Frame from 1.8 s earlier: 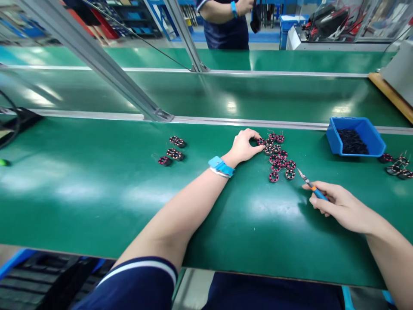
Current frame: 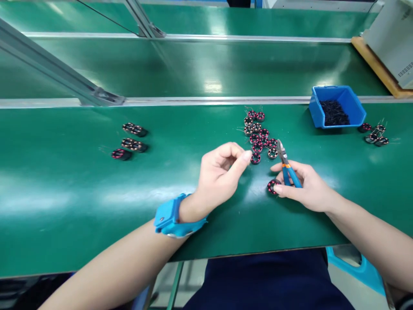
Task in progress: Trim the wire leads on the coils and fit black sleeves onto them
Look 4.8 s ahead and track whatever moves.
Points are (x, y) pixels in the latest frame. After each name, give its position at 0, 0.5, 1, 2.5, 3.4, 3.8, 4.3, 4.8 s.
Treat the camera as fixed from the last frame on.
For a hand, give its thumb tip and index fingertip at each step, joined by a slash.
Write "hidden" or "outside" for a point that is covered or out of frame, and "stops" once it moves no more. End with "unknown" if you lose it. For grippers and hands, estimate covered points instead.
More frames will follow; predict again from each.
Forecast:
blue and orange cutting pliers: (286, 165) (284, 163) (291, 183) (292, 187) (279, 163) (291, 151) (294, 152) (288, 160)
black ring coil with red wire: (274, 187) (270, 178) (253, 193) (254, 185) (264, 186) (267, 190) (266, 194) (266, 190)
left hand: (255, 158)/(248, 169) (277, 188)/(275, 174) (258, 206)/(269, 191) (261, 194)/(260, 161) (270, 195)/(258, 149) (274, 201)/(262, 153) (273, 203)/(265, 156) (274, 202)/(264, 156)
right hand: (272, 191)/(273, 174) (271, 181)/(272, 170) (293, 199)/(281, 195) (291, 202)/(281, 198) (266, 179)/(271, 163) (275, 168)/(279, 158) (278, 173)/(284, 161) (275, 182)/(279, 169)

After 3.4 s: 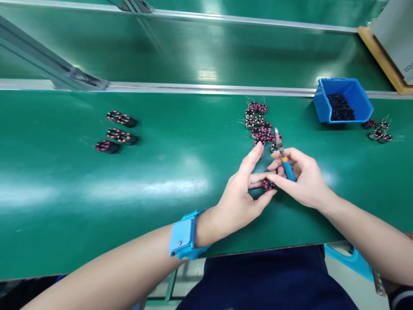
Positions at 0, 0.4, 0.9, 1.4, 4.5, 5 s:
blue and orange cutting pliers: (285, 159) (298, 146) (301, 148) (293, 157) (295, 168) (293, 185)
black ring coil with red wire: (268, 183) (273, 188) (272, 191) (271, 187) (226, 213) (245, 195)
left hand: (274, 192)/(263, 143) (278, 198)/(267, 148) (277, 201)/(270, 151) (279, 199)/(268, 151) (269, 207)/(269, 187) (268, 203)/(267, 186)
right hand: (270, 176)/(275, 159) (280, 164)/(284, 154) (283, 169)/(288, 158) (280, 179)/(283, 165) (297, 183)/(284, 178) (295, 203)/(284, 195)

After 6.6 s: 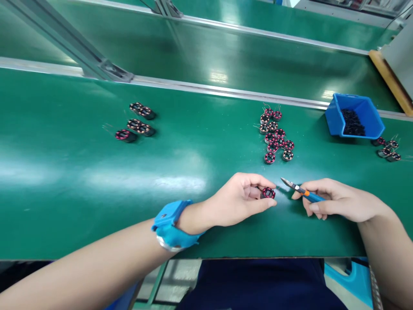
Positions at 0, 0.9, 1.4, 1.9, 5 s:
blue and orange cutting pliers: (305, 193) (302, 196) (310, 167) (327, 153) hidden
black ring coil with red wire: (268, 193) (167, 139) (155, 130) stops
black ring coil with red wire: (269, 158) (269, 158) (281, 185) (284, 185) (275, 200)
left hand: (279, 209)/(278, 192) (252, 174)/(244, 152) (284, 193)/(281, 183) (292, 198)/(284, 186) (289, 224)/(276, 188)
right hand: (306, 211)/(294, 203) (305, 212)/(305, 213) (294, 186)/(296, 171) (304, 168)/(308, 158) unknown

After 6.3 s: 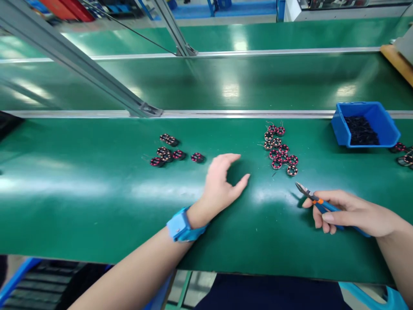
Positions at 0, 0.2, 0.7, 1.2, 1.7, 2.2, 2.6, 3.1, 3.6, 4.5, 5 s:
blue and orange cutting pliers: (318, 201) (318, 201) (318, 202) (302, 180) (298, 188) (296, 183) (301, 182) (318, 172) (318, 172) (298, 180) (307, 174)
black ring coil with red wire: (197, 158) (188, 149) stops
black ring coil with red wire: (277, 164) (277, 164) (263, 170) (273, 197) (279, 213) (277, 203) (276, 201) (281, 210) (278, 204) (284, 216) (284, 216)
left hand: (245, 173)/(239, 157) (269, 167)/(267, 156) (264, 180)/(268, 159) (279, 199)/(272, 192) (288, 210)/(285, 214) (287, 228)/(287, 198) (286, 215)/(278, 198) (289, 225)/(278, 208) (287, 218)/(275, 202) (290, 230)/(280, 212) (292, 231)/(282, 214)
right hand: (321, 218)/(303, 208) (319, 217)/(302, 207) (318, 219)/(303, 209) (286, 201)/(288, 184) (283, 214)/(284, 194) (281, 202)/(284, 188) (280, 205)/(288, 185) (295, 187)/(302, 175) (294, 188)/(301, 177) (282, 197)/(287, 184) (287, 192)/(295, 180)

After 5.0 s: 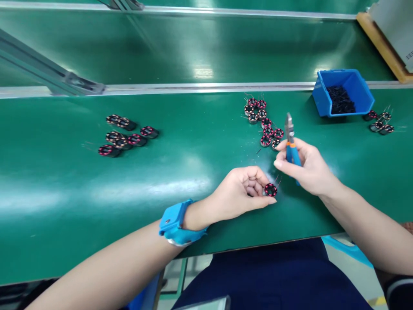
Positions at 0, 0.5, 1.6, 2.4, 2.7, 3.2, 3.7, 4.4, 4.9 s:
blue and orange cutting pliers: (291, 145) (328, 128) (410, 111) (395, 115) (302, 149) (287, 155) (285, 153) (283, 151) (287, 156)
black ring coil with red wire: (270, 189) (197, 162) (155, 145) stops
black ring coil with red wire: (265, 141) (265, 141) (265, 141) (264, 141) (266, 172) (275, 172) (271, 172) (269, 163) (253, 177)
left hand: (279, 202)/(268, 189) (225, 163)/(215, 144) (285, 118)/(286, 119) (264, 151)/(257, 142) (267, 176)/(269, 166) (269, 175)/(259, 187) (260, 155)/(250, 173) (275, 174)/(269, 162) (256, 180)/(261, 171)
right hand: (272, 165)/(279, 153) (301, 145)/(308, 134) (363, 119)/(379, 108) (355, 124)/(367, 111) (287, 168)/(289, 153) (271, 177)/(275, 163) (268, 174)/(274, 161) (267, 164)/(269, 157) (272, 175)/(273, 161)

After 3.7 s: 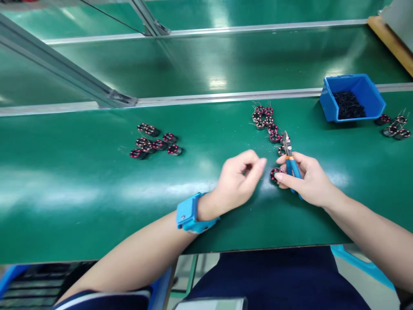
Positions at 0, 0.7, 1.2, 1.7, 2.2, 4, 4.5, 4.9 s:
blue and orange cutting pliers: (290, 158) (287, 156) (291, 160) (285, 163) (289, 152) (296, 192) (297, 194) (293, 191)
black ring coil with red wire: (276, 176) (274, 168) (258, 180) (266, 189) (267, 194) (256, 198) stops
left hand: (264, 160)/(255, 176) (280, 178)/(274, 166) (261, 183)/(266, 175) (273, 200)/(265, 183) (275, 205)/(267, 185) (266, 210)/(272, 194) stops
right hand: (272, 178)/(279, 165) (271, 168)/(274, 162) (277, 178)/(278, 165) (270, 177)/(274, 165) (273, 173)/(278, 162) (296, 208)/(288, 205) (297, 212)/(292, 208) (292, 209)/(287, 205)

